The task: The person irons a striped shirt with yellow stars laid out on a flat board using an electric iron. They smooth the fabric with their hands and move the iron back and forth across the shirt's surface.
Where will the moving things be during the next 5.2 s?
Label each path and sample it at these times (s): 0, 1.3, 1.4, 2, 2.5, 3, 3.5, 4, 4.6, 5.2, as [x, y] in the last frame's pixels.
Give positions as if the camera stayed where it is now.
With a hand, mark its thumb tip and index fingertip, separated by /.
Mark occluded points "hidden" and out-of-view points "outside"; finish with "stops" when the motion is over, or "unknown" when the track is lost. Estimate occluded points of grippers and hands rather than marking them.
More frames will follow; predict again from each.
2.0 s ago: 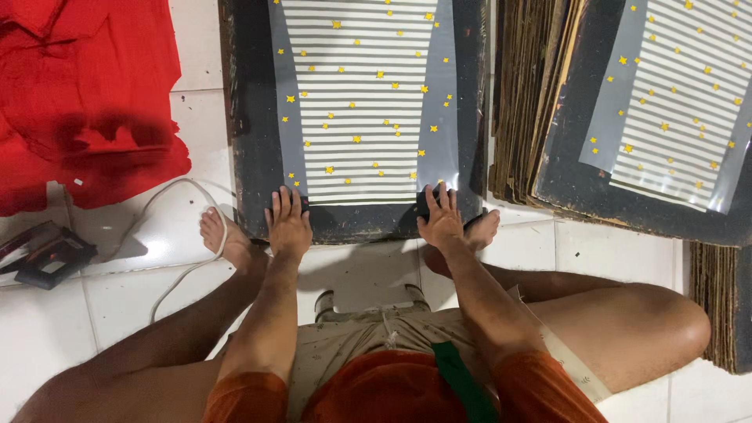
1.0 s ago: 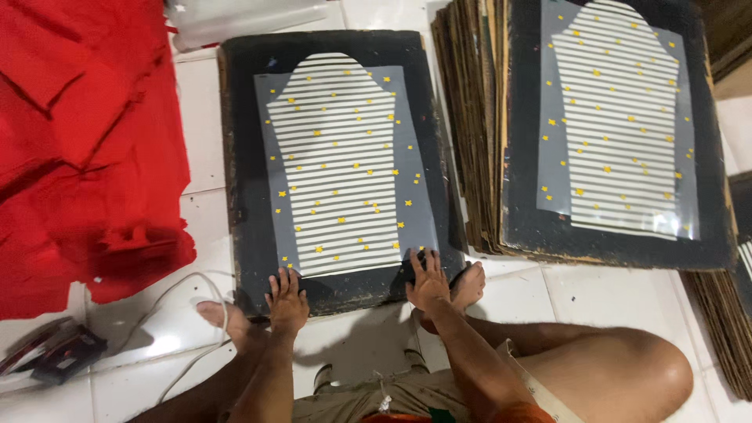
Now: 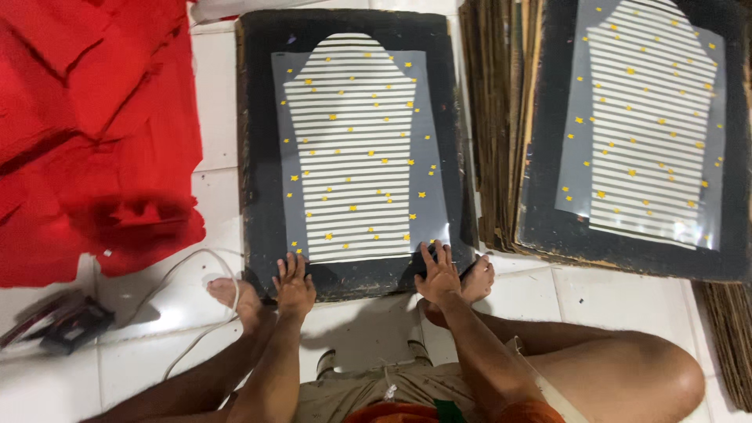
left hand: [308, 277]/[299, 255] [321, 266]/[297, 247] [320, 265]/[296, 245] [321, 260]/[298, 243] [309, 261]/[288, 244] stops
right hand: [416, 277]/[423, 245] [407, 267]/[421, 237] stops

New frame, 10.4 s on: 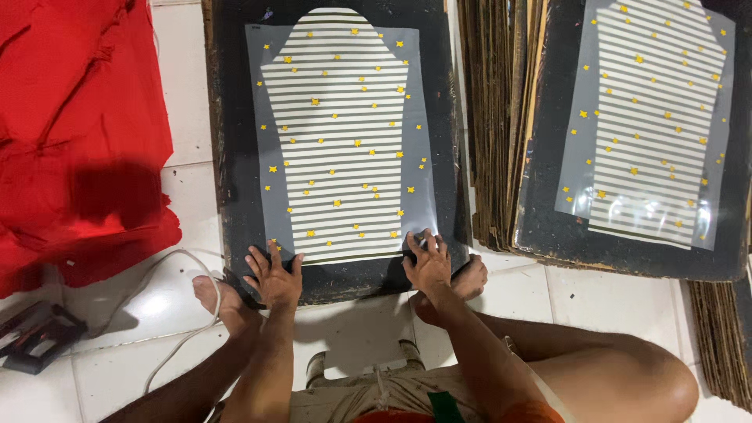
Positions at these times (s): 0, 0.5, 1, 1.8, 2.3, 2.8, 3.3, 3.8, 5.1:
red and grey electric iron: [39, 336] [39, 336] [39, 336] [37, 346] [192, 297] [292, 249] [251, 216] [248, 198] [247, 198]
left hand: [301, 257]/[270, 243] [301, 258]/[272, 243] [300, 256]/[267, 243] [51, 343]/[49, 363] [239, 276]/[240, 291] [330, 321]/[323, 321] [280, 255]/[256, 244] [284, 244]/[272, 227] [285, 244]/[272, 226]
right hand: [405, 260]/[408, 235] [414, 260]/[408, 239] [412, 257]/[408, 236] [405, 237]/[399, 225] [279, 320]/[258, 258] [328, 221]/[342, 202] [286, 216]/[289, 203] stops

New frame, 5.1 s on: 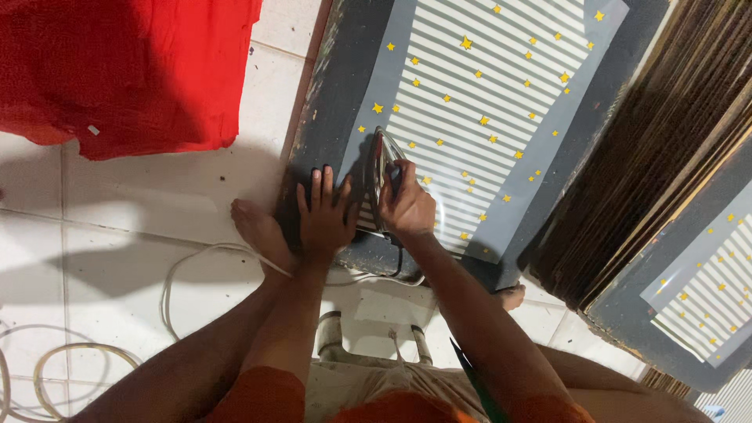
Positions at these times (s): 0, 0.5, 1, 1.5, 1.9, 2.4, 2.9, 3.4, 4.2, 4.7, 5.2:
red and grey electric iron: [391, 182] [392, 182] [413, 183] [405, 168] [402, 144] [404, 159] [403, 175] [410, 176] [442, 176] [440, 177] [464, 191]
left hand: [358, 202]/[352, 176] [361, 202]/[355, 177] [359, 205]/[358, 177] [357, 203]/[358, 178] [357, 206]/[358, 181] [357, 204]/[358, 181] [361, 191]/[361, 171] [367, 194]/[372, 170] [387, 186]/[384, 156] [386, 191]/[381, 156] [390, 189]/[377, 155]
right hand: [387, 183]/[394, 167] [388, 182]/[395, 165] [412, 170]/[422, 164] [401, 152]/[413, 147] [395, 134]/[408, 125] [397, 149]/[409, 141] [397, 173]/[407, 163] [403, 176]/[408, 166] [438, 176]/[447, 170] [435, 176]/[446, 170] [462, 189]/[475, 185]

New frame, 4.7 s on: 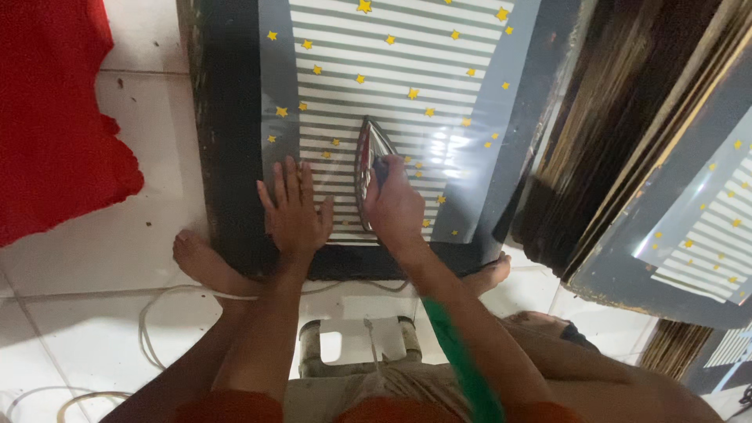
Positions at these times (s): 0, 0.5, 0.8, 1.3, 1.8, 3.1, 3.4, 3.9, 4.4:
red and grey electric iron: [378, 174] [411, 181] [418, 183] [438, 186] [436, 186] [462, 153] [438, 124] [432, 113] [429, 115]
left hand: [330, 198]/[309, 165] [332, 196]/[305, 164] [339, 196]/[307, 161] [348, 201]/[307, 161] [350, 185]/[320, 151] [350, 189]/[321, 151] [350, 189]/[317, 151] [325, 180]/[299, 145] [320, 179]/[297, 143]
right hand: [371, 176]/[384, 164] [407, 181]/[422, 172] [410, 181]/[424, 171] [423, 185]/[430, 183] [418, 190]/[431, 180] [463, 140]/[475, 133] [434, 115]/[445, 106] [431, 97]/[446, 89] [429, 97]/[444, 90]

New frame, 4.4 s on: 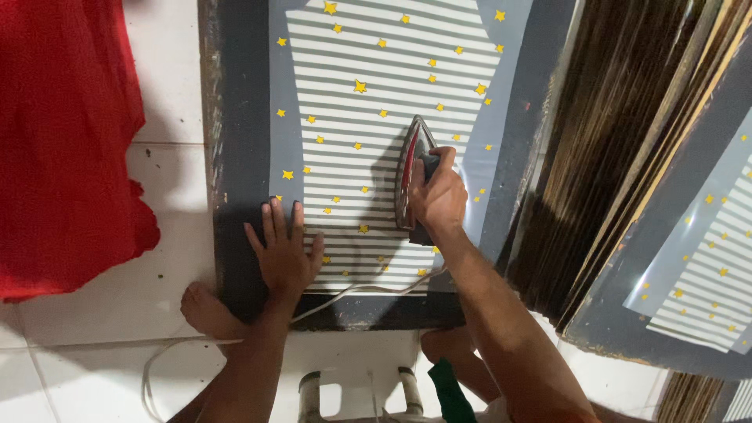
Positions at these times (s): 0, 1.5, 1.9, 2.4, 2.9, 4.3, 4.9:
red and grey electric iron: [419, 179] [374, 113] [375, 115] [324, 129] [324, 127] [352, 52] [371, 27]
left hand: [321, 234]/[301, 204] [320, 235]/[300, 205] [320, 236]/[300, 207] [319, 240]/[297, 209] [304, 191]/[294, 162] [288, 167]/[270, 142] [383, 1]/outside
right hand: [419, 164]/[433, 157] [372, 94]/[384, 82] [372, 94]/[385, 84] [313, 114]/[326, 102] [312, 108]/[323, 99] [514, 171]/[541, 157] [511, 171]/[541, 159]

